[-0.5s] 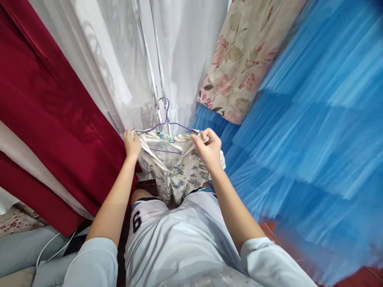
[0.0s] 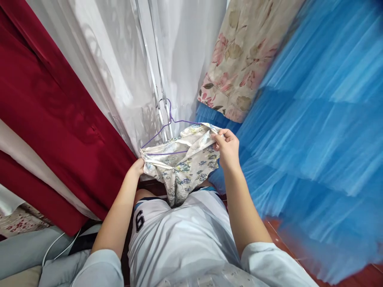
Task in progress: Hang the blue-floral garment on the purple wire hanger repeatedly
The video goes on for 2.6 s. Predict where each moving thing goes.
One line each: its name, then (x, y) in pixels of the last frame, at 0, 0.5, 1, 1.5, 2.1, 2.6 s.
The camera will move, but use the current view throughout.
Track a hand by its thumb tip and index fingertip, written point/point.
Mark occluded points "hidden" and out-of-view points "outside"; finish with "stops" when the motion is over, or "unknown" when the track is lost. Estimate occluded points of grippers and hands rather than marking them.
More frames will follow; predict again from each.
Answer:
blue-floral white garment: (181, 169) (190, 175) (180, 180) (186, 188) (179, 176) (186, 177)
right hand: (213, 135)/(220, 136) (218, 154)/(221, 154) (177, 176)/(173, 174) (197, 171)/(192, 174) (211, 151)/(211, 149) (210, 157)/(209, 153)

